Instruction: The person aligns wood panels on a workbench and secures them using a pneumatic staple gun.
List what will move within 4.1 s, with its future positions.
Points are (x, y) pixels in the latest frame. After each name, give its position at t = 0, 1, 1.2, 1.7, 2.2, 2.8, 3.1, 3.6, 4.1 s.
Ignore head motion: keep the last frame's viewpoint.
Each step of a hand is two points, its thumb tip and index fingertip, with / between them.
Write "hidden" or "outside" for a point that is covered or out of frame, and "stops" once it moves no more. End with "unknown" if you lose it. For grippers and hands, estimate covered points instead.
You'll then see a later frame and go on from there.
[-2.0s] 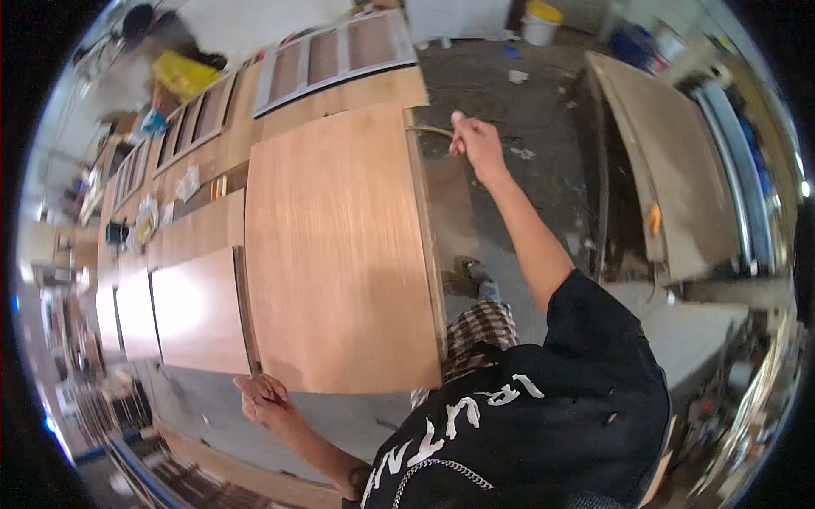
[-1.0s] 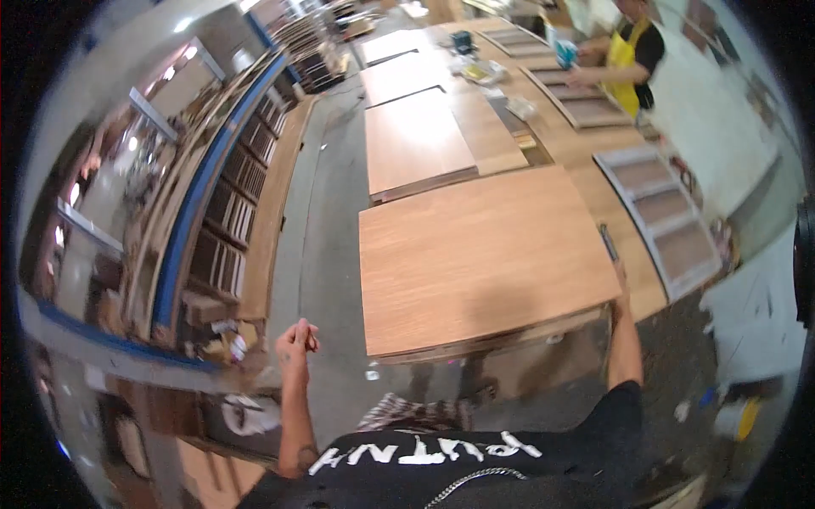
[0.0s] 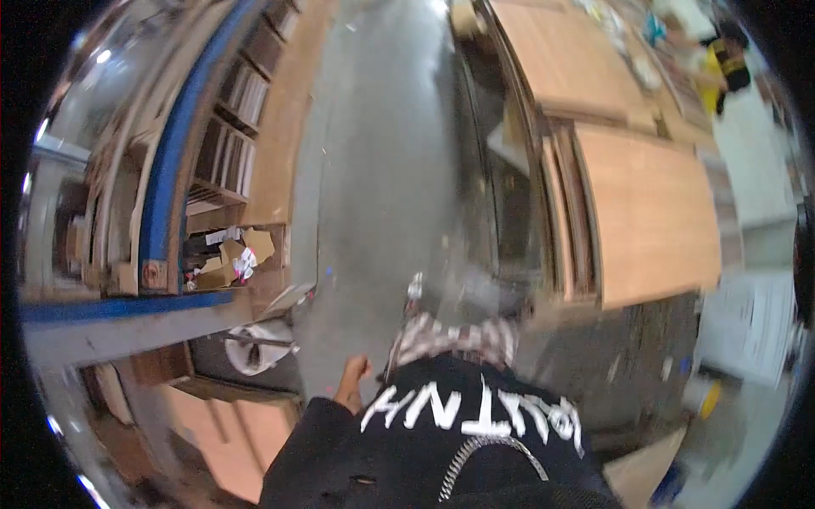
yellow pneumatic staple gun: hidden (423, 112) (370, 9) outside outside outside (565, 35) (657, 210) (636, 163)
left hand: (363, 352)/(366, 356) (327, 128)/(328, 137) (350, 73)/(350, 56) (316, 2)/outside outside outside (414, 9)/(405, 17) outside/(463, 2) (469, 2)/(473, 2)
right hand: (564, 414)/(565, 419) (419, 138)/(424, 139) (361, 41)/(362, 38) outside outside outside (549, 37)/(584, 63) (643, 207)/(666, 215) (609, 143)/(618, 150)

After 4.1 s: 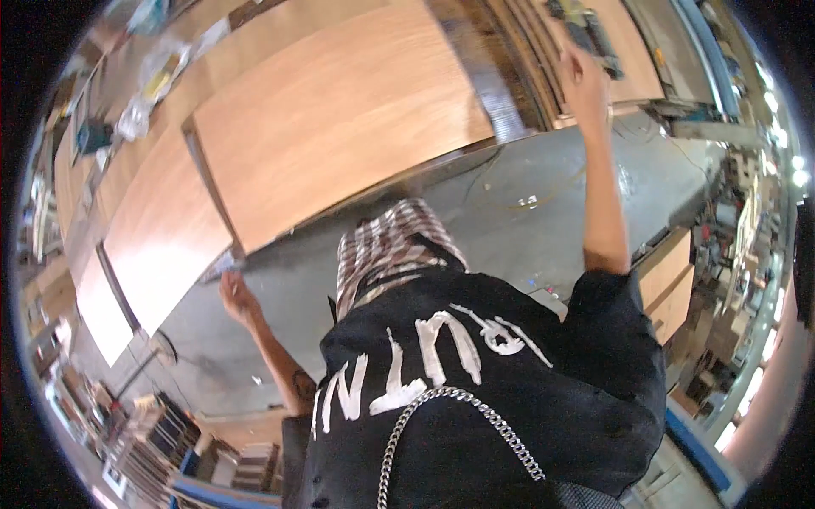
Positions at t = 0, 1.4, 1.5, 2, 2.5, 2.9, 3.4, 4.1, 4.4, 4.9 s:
yellow pneumatic staple gun: (583, 32) (583, 32) (583, 32) (583, 32) (583, 32) (583, 32) (583, 32) (592, 40) (628, 105) (533, 151)
left hand: (234, 277)/(225, 271) (261, 230)/(258, 227) (257, 231)/(255, 229) (252, 231)/(251, 231) (258, 236)/(257, 231) (250, 245)/(251, 238) (460, 122)/(458, 100) (459, 114)/(448, 90) (458, 117)/(448, 93) (465, 116)/(454, 92)
right hand: (560, 58)/(560, 47) (508, 132)/(510, 124) (505, 131)/(507, 122) (498, 134)/(502, 127) (501, 135)/(507, 126) (493, 135)/(499, 129) (481, 143)/(483, 135) (563, 33)/(584, 14) (617, 121)/(617, 104) (523, 160)/(521, 156)

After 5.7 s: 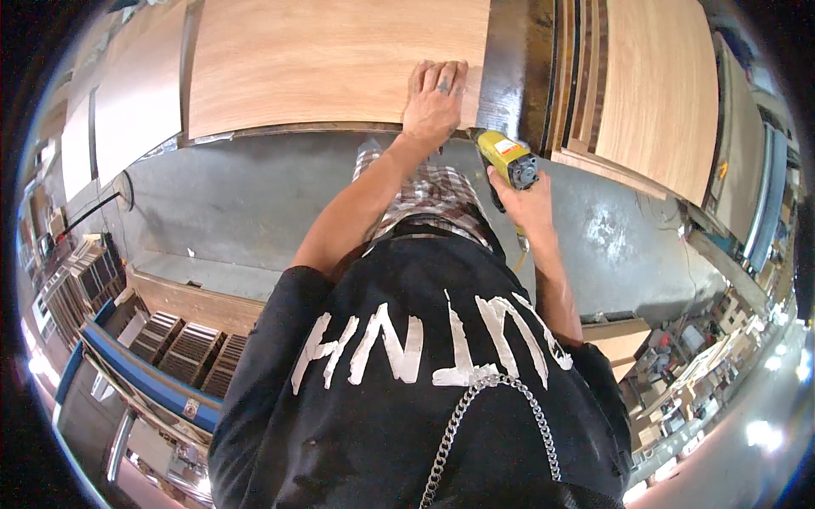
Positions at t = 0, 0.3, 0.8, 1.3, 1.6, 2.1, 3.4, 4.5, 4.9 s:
yellow pneumatic staple gun: (507, 163) (533, 185) (484, 125) outside outside outside outside (250, 67) (175, 123)
left hand: (457, 94)/(462, 63) (393, 91)/(394, 64) (254, 23)/(232, 13) outside outside/(214, 1) outside outside (249, 151)/(219, 129) (254, 132)/(225, 118)
right hand: (493, 172)/(508, 172) (516, 186)/(521, 182) (461, 141)/(504, 137) outside outside outside outside (259, 75)/(272, 59) (189, 125)/(196, 109)

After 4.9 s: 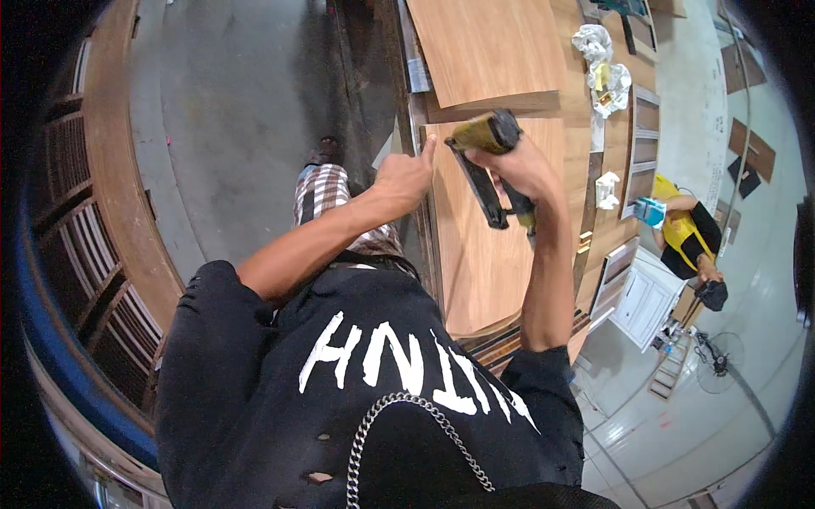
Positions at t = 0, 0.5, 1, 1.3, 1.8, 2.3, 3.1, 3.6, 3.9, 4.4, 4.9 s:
yellow pneumatic staple gun: (488, 155) (470, 127) (473, 121) (463, 119) (517, 307) (515, 356) (548, 325) (550, 322) stops
left hand: (414, 174)/(431, 133) (426, 183)/(429, 143) (426, 202)/(423, 182) (422, 206)/(422, 200) (424, 205)/(434, 183) (514, 282)/(542, 282) (514, 279)/(542, 275) (516, 281)/(545, 282) (512, 279)/(540, 278) (512, 278)/(535, 276) (512, 281)/(535, 273)
right hand: (469, 154)/(479, 153) (452, 129)/(460, 126) (459, 125)/(466, 123) (449, 125)/(463, 124) (503, 295)/(502, 291) (503, 336)/(503, 332) (538, 306)/(533, 305) (540, 303)/(535, 303) stops

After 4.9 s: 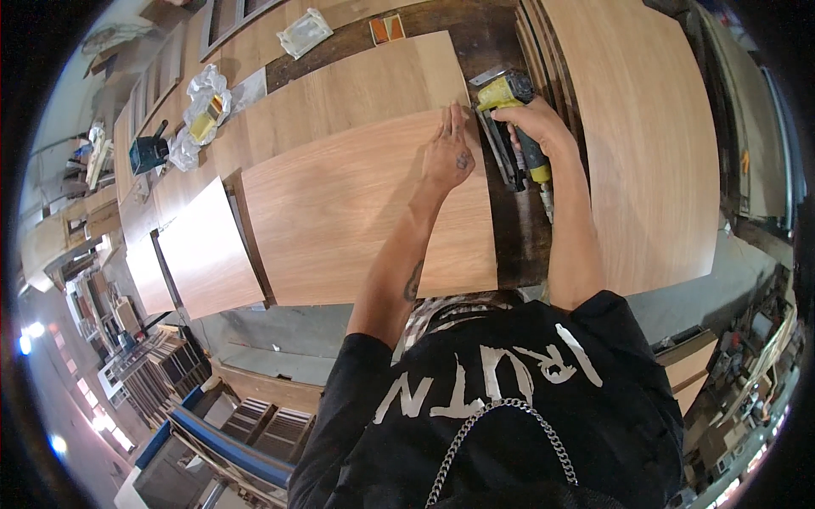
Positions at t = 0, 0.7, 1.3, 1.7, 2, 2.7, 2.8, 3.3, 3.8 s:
yellow pneumatic staple gun: (508, 112) (494, 75) (504, 86) stops
light wood panel: (369, 207) (369, 207) (369, 214) (365, 236) (376, 264) (397, 288) (423, 293) (634, 303) (667, 241)
left hand: (462, 152)/(453, 108) (346, 275)/(337, 255) (291, 290)/(274, 286) (290, 306)/(282, 300) (289, 328)/(308, 315) (311, 322)/(314, 315) (312, 316)/(317, 305) (534, 175)/(544, 165) (564, 130)/(550, 116)
right hand: (495, 116)/(500, 117) (494, 60)/(512, 52) (508, 268)/(536, 256) (513, 284)/(540, 277) (509, 281)/(511, 273) (525, 341)/(531, 305) (550, 363)/(561, 324) (602, 397)/(617, 372) (626, 342)/(634, 322)

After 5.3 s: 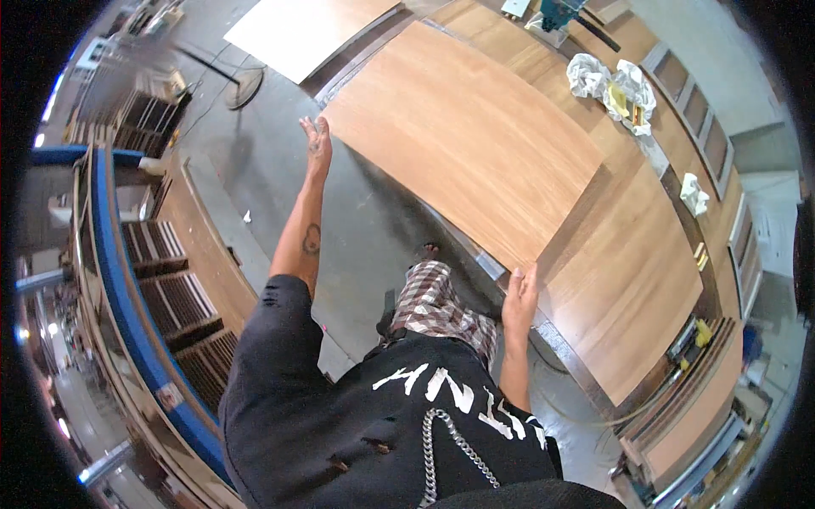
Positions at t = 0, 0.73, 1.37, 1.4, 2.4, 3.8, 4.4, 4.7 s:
light wood panel: (458, 137) (479, 144) (583, 276) (586, 281) (603, 286) (598, 291) (598, 286) (611, 297)
left hand: (321, 117)/(304, 120) (306, 103)/(301, 97) (440, 217)/(441, 194) (451, 227)/(454, 203) (478, 222)/(481, 199) (481, 231)/(480, 222) (474, 229)/(472, 219) (509, 228)/(509, 205)
right hand: (516, 269)/(535, 263) (495, 265)/(524, 271) (586, 382)/(590, 385) (591, 385)/(594, 388) (591, 386)/(597, 381) (592, 387)/(599, 387) stops

